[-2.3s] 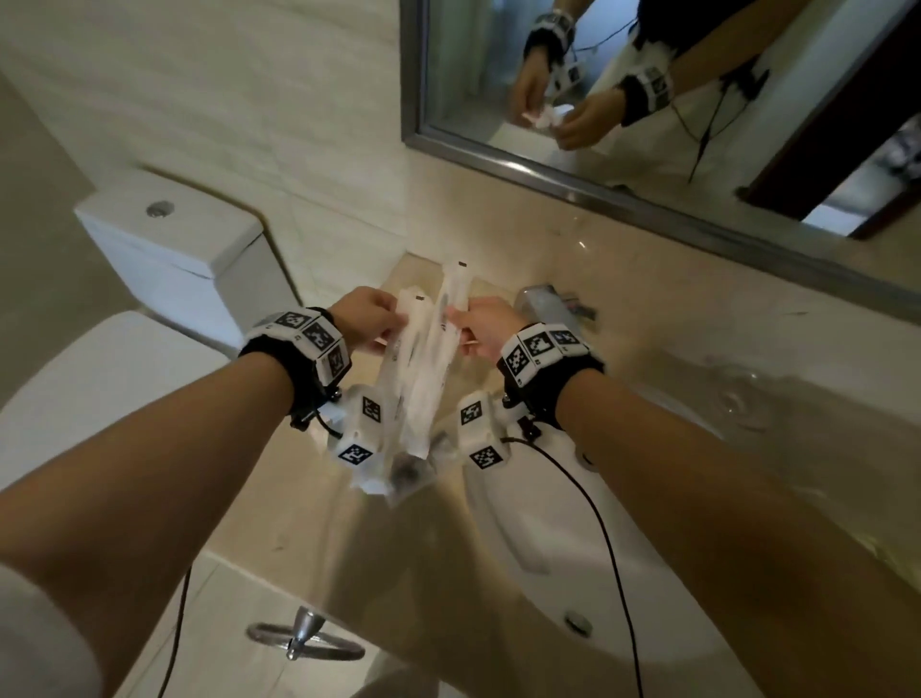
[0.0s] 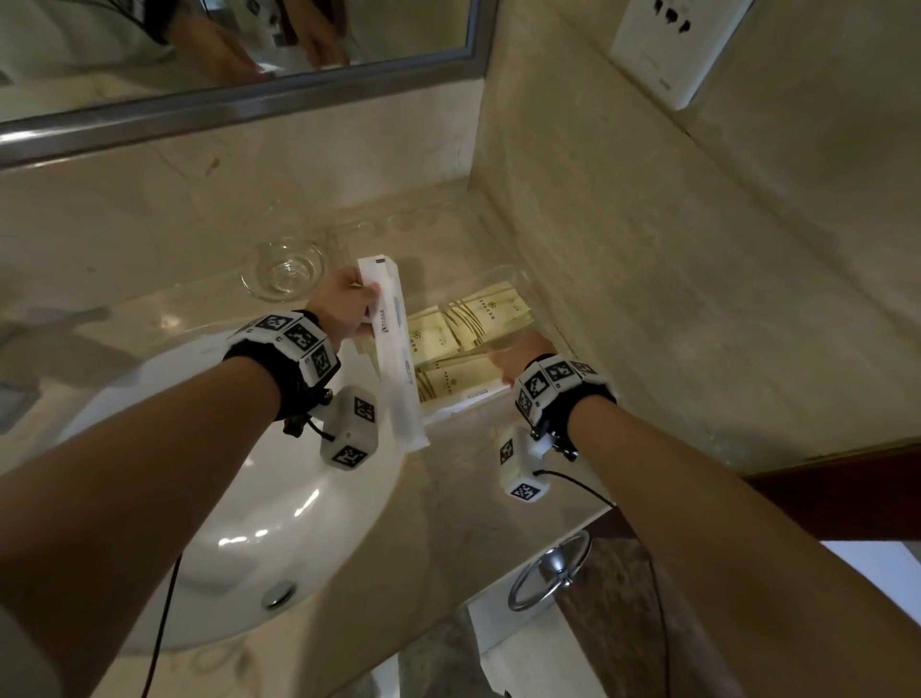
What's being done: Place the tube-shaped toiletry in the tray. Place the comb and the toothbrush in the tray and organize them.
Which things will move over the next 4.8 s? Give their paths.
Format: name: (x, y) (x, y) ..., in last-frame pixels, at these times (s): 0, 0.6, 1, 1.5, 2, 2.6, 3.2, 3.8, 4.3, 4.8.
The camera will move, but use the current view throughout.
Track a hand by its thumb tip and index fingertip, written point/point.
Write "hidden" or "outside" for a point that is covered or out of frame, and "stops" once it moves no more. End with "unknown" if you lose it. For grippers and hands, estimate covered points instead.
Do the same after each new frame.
long white toothbrush packet: (393, 353) (455, 318) (459, 370) (469, 397) stops
small packet with pink and grey strips: outside outside outside outside outside outside outside outside (8, 494) (396, 361)
translucent packet with dark toiletry: outside outside outside outside outside outside outside outside (257, 434) (498, 346)
left hand: (374, 287)/(386, 279) (381, 271)/(385, 263) (362, 294)/(370, 287) (336, 294)/(346, 292) (95, 301)/(91, 303) outside outside outside (121, 460)/(72, 473) (392, 366)/(388, 360)
right hand: (488, 352)/(495, 355) (482, 338)/(486, 332) (493, 365)/(491, 375) (462, 381)/(493, 372) (171, 274)/(214, 308) outside outside outside (269, 405)/(260, 407) (510, 324)/(496, 327)

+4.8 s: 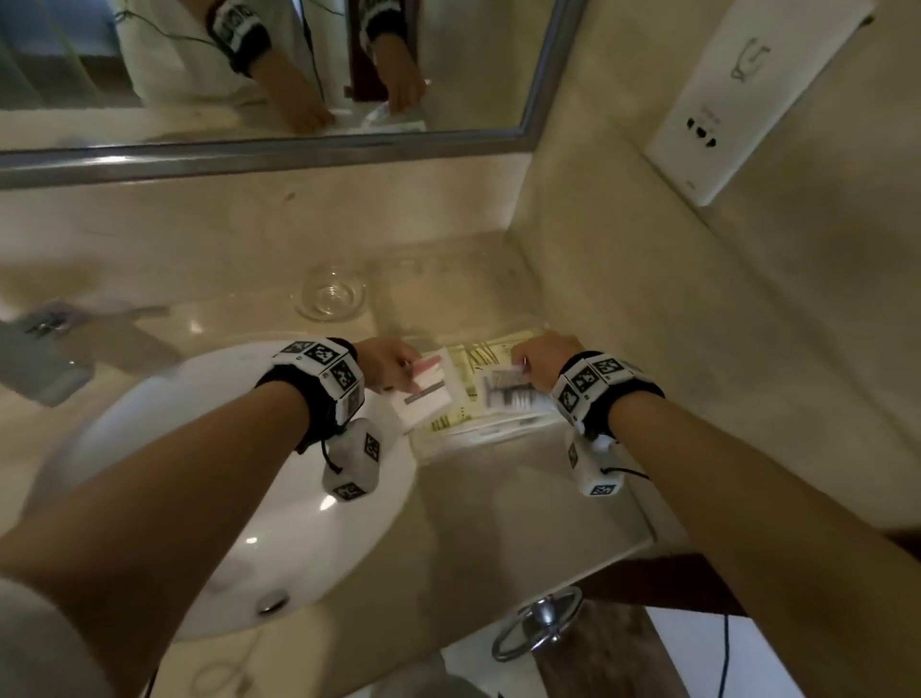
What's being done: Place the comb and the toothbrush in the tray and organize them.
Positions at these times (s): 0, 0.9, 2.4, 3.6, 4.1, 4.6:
small packet with pink and grey strips: (424, 389) (446, 399) (444, 399) (452, 393) (471, 390) (464, 390)
translucent packet with dark toiletry: (515, 389) (521, 387) (486, 393) (502, 396) (517, 391) (511, 390)
left hand: (415, 393)/(413, 388) (458, 378)/(434, 386) (406, 364)/(387, 339) (487, 366)/(479, 375) (506, 364)/(506, 365) (497, 366)/(499, 364)
right hand: (529, 370)/(515, 371) (545, 370)/(532, 373) (465, 370)/(481, 371) (532, 356)/(533, 368) (541, 350)/(539, 353) (543, 348)/(537, 345)

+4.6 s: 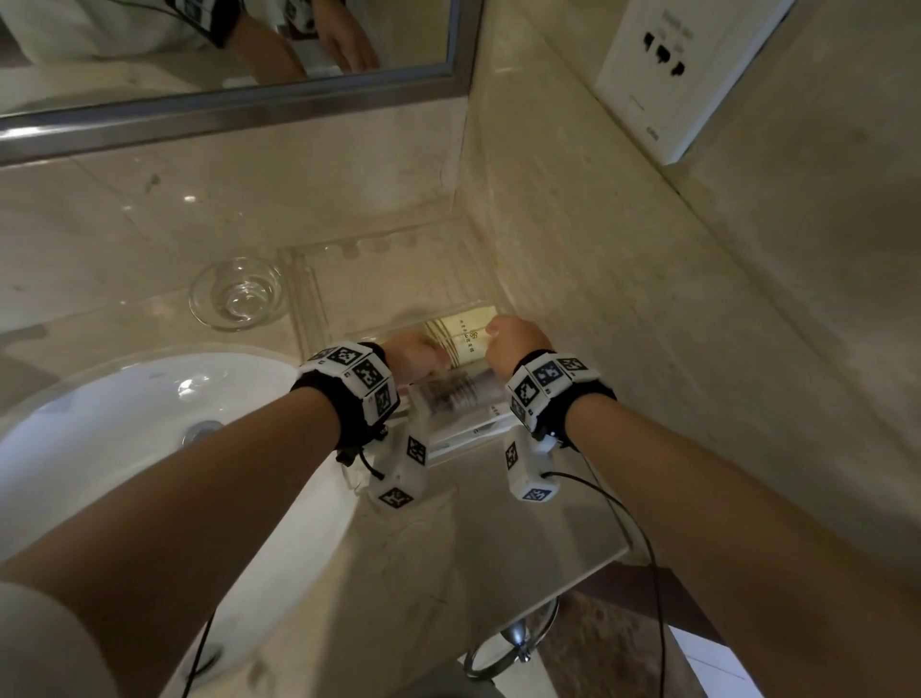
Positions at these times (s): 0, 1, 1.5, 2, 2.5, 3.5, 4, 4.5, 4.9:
small packet with pink and grey strips: (406, 400) (385, 411) (384, 417) (385, 412) (386, 412) (394, 440) hidden hidden hidden
translucent packet with dark toiletry: (463, 393) (454, 405) (439, 403) (437, 404) (439, 406) (459, 375) (463, 362) (476, 356) (476, 355)
left hand: (443, 368)/(448, 363) (402, 383)/(408, 383) (383, 394)/(379, 382) (392, 400)/(385, 389) (388, 413)/(379, 400) (416, 431)/(425, 433) (428, 398)/(440, 397) (436, 407)/(433, 399) (438, 401)/(430, 388)
right hand: (497, 341)/(493, 335) (445, 384)/(445, 381) (433, 419)/(436, 386) (428, 439)/(426, 394) (433, 449)/(423, 387) (450, 406)/(450, 363) (450, 387)/(450, 345) (466, 373)/(466, 342) (467, 364)/(468, 342)

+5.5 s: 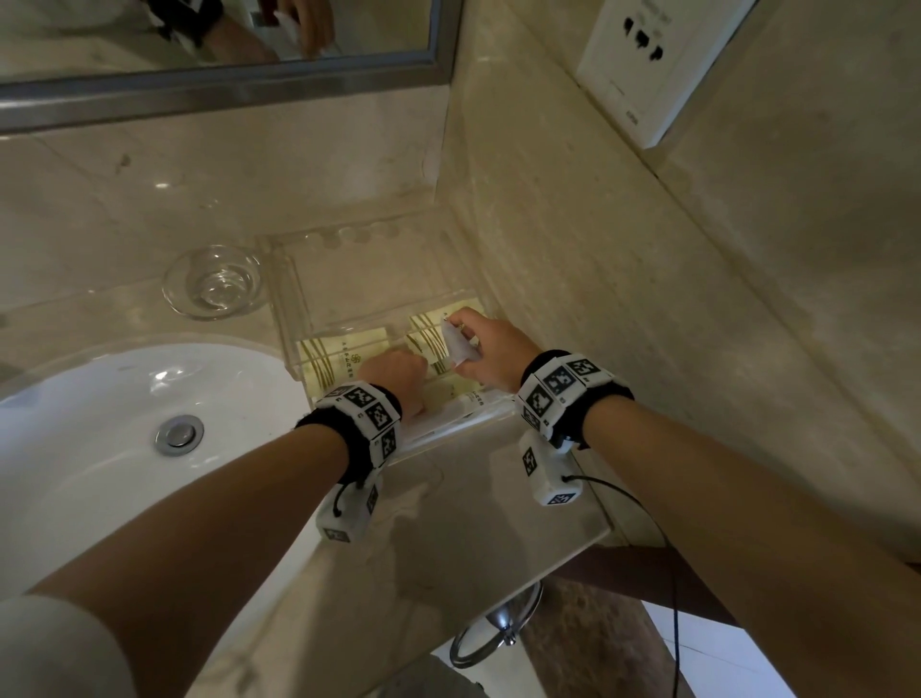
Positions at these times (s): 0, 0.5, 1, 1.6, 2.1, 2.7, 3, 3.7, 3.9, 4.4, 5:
translucent packet with dark toiletry: (459, 345) (457, 352) (456, 352) (423, 387) (411, 389) (468, 371) (468, 371) (443, 383) stops
left hand: (419, 393)/(416, 380) (413, 380)/(408, 383) (408, 366)/(411, 371) (379, 368)/(367, 374) (341, 382)/(336, 381) (330, 394)/(326, 385) (332, 393)/(328, 380) (403, 384)/(412, 384) (404, 385)/(421, 384) (405, 375)/(416, 364) (392, 374)/(408, 357)
right hand: (449, 359)/(448, 331) (447, 374)/(444, 334) (449, 372)/(445, 334) (424, 406)/(417, 368) (410, 404)/(412, 386) (390, 384)/(397, 372) (393, 384)/(403, 388) (473, 385)/(483, 356) (469, 385)/(484, 360) (456, 359)/(465, 333) (446, 346)/(453, 325)

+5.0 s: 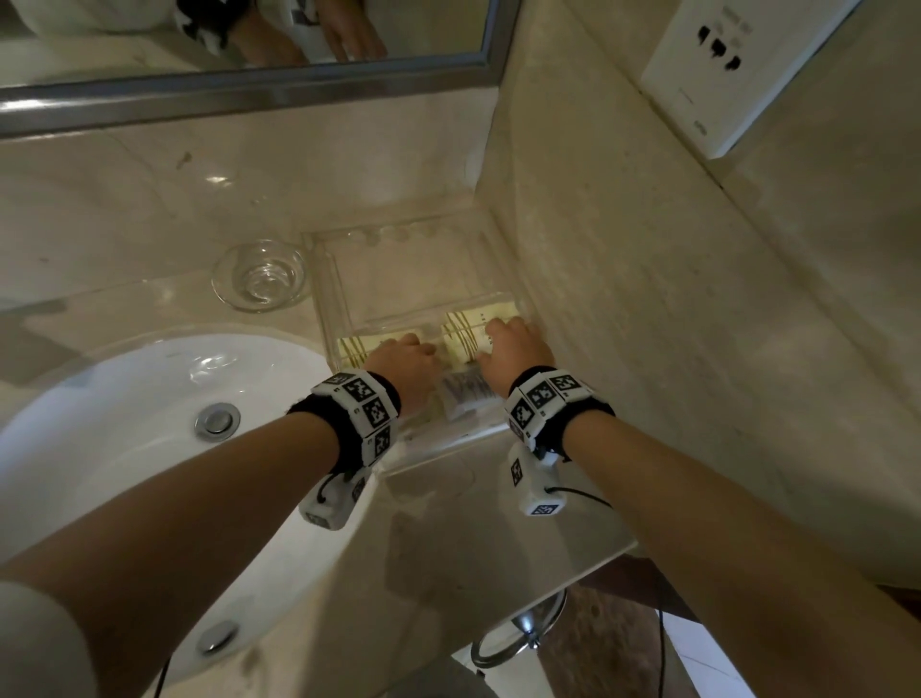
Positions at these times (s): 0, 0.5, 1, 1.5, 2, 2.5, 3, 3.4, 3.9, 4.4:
left hand: (428, 374)/(443, 357) (408, 367)/(386, 372) (442, 426)/(436, 425) (450, 436)/(442, 418) (449, 435)/(443, 415) (440, 414)/(444, 415) (437, 432)/(440, 410) (438, 433)/(439, 412) (412, 430)/(427, 406) (415, 436)/(423, 419)
right hand: (483, 348)/(490, 327) (477, 370)/(464, 340) (506, 418)/(522, 409) (499, 420)/(522, 429) (500, 419)/(504, 428) (501, 441)/(489, 423) (509, 408)/(494, 399) (514, 411)/(500, 410) (512, 403)/(502, 409) (508, 402)/(502, 410)

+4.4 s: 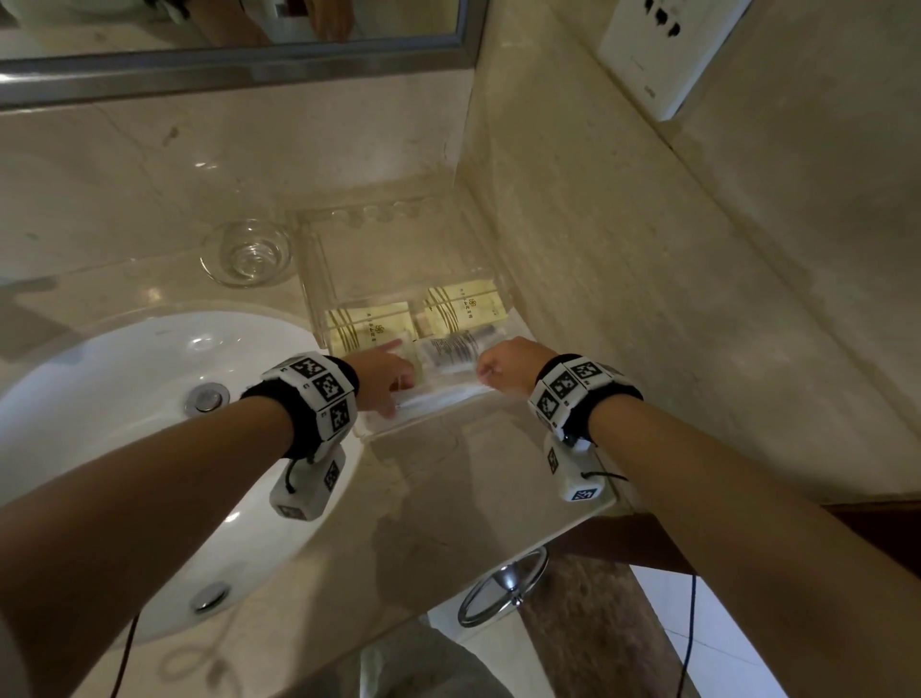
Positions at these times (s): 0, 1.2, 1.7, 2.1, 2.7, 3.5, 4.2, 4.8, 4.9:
left hand: (399, 403)/(407, 389) (420, 369)/(435, 349) (427, 359)/(436, 346) (442, 359)/(449, 346) (440, 321)/(431, 321) (419, 351)/(415, 334) (390, 408)/(381, 391) (396, 404)/(419, 384) (394, 406)/(422, 386)
right hand: (487, 369)/(482, 379) (500, 348)/(490, 326) (493, 359)/(486, 344) (507, 337)/(481, 306) (490, 331)/(483, 325) (469, 371)/(465, 361) (418, 396)/(435, 379) (490, 355)/(491, 362) (492, 360)/(493, 357)

